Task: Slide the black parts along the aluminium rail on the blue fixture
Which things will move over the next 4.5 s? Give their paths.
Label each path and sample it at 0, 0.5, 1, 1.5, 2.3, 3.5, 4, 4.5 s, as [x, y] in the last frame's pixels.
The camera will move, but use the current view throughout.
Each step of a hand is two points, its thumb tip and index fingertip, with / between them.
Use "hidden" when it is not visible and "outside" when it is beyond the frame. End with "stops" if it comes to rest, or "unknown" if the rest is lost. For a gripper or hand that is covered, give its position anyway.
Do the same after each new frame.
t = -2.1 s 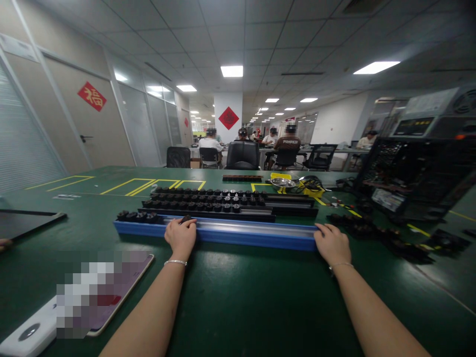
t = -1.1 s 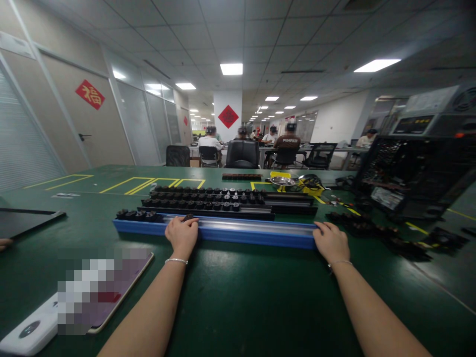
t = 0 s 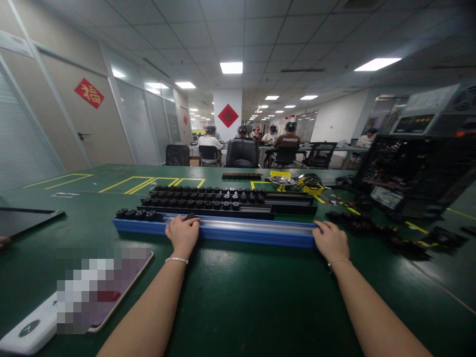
small black wheeled slider: [190, 217] [190, 217] [191, 217] [194, 217] [196, 217] [198, 217] stops
left hand: [193, 222]/[197, 220] [194, 222]/[197, 220] [195, 222]/[198, 220] [197, 223]/[200, 221] [199, 222]/[203, 221] [201, 223]/[205, 221] stops

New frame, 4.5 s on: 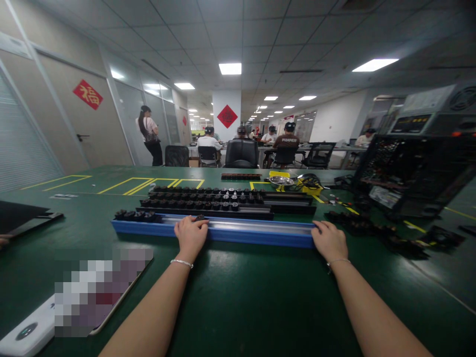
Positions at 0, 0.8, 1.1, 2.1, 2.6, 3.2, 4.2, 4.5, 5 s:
small black wheeled slider: [200, 218] [203, 219] [206, 219] [207, 219] [208, 219] [208, 219] [210, 220] stops
left hand: [202, 224]/[206, 222] [205, 225]/[209, 222] [207, 225]/[212, 223] [208, 226]/[213, 224] [208, 226]/[213, 223] [209, 226]/[213, 223] [210, 227]/[216, 224] stops

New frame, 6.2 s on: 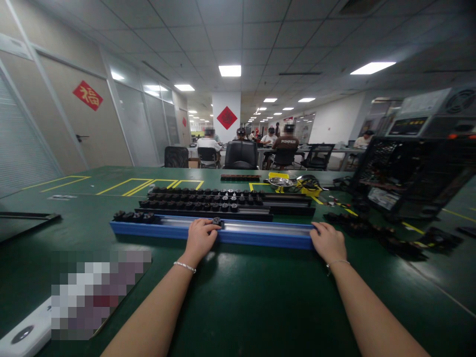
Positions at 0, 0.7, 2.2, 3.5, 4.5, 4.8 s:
small black wheeled slider: [218, 222] [220, 223] [227, 224] [230, 224] stops
left hand: [213, 230]/[220, 228] [215, 229]/[221, 229] [217, 233]/[221, 225] [220, 235]/[225, 229] [221, 236]/[227, 229] [223, 238]/[229, 228]

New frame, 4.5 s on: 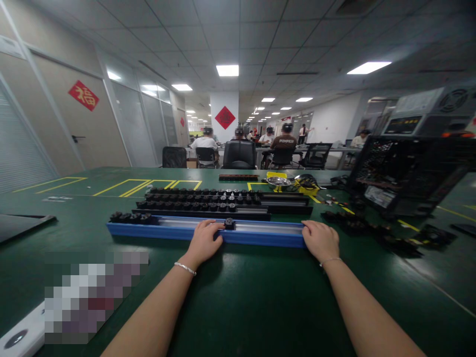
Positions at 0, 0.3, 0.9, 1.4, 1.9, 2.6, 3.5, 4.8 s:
small black wheeled slider: [230, 224] [232, 224] [233, 224] [233, 224] [234, 224] [239, 224] [245, 224] [252, 224]
left hand: [219, 236]/[225, 229] [221, 238]/[227, 228] [222, 239]/[228, 229] [222, 239]/[229, 229] [224, 241]/[230, 229] [229, 244]/[236, 230] [236, 247]/[242, 230] [231, 243]/[235, 229]
right hand: [307, 228]/[301, 224] [307, 228]/[301, 224] [307, 227]/[301, 224] [306, 226]/[301, 225] [305, 226]/[300, 225] [301, 226]/[296, 223] [246, 228]/[247, 218] [249, 225]/[252, 220]

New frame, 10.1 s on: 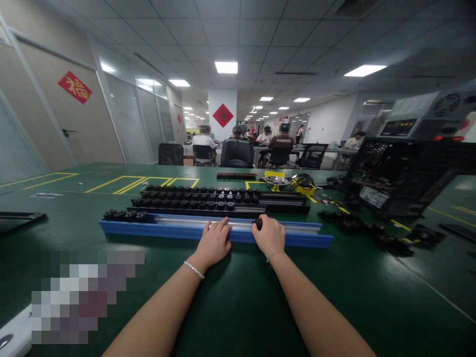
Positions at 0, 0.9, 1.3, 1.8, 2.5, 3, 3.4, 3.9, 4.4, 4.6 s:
right hand: [256, 224]/[258, 223] [258, 224]/[260, 222] [258, 224]/[260, 223] [259, 224]/[261, 223] [264, 225]/[263, 220] [263, 225]/[263, 220] [263, 224]/[264, 220] [263, 224]/[264, 219] [264, 224]/[265, 216] [264, 225]/[265, 215]

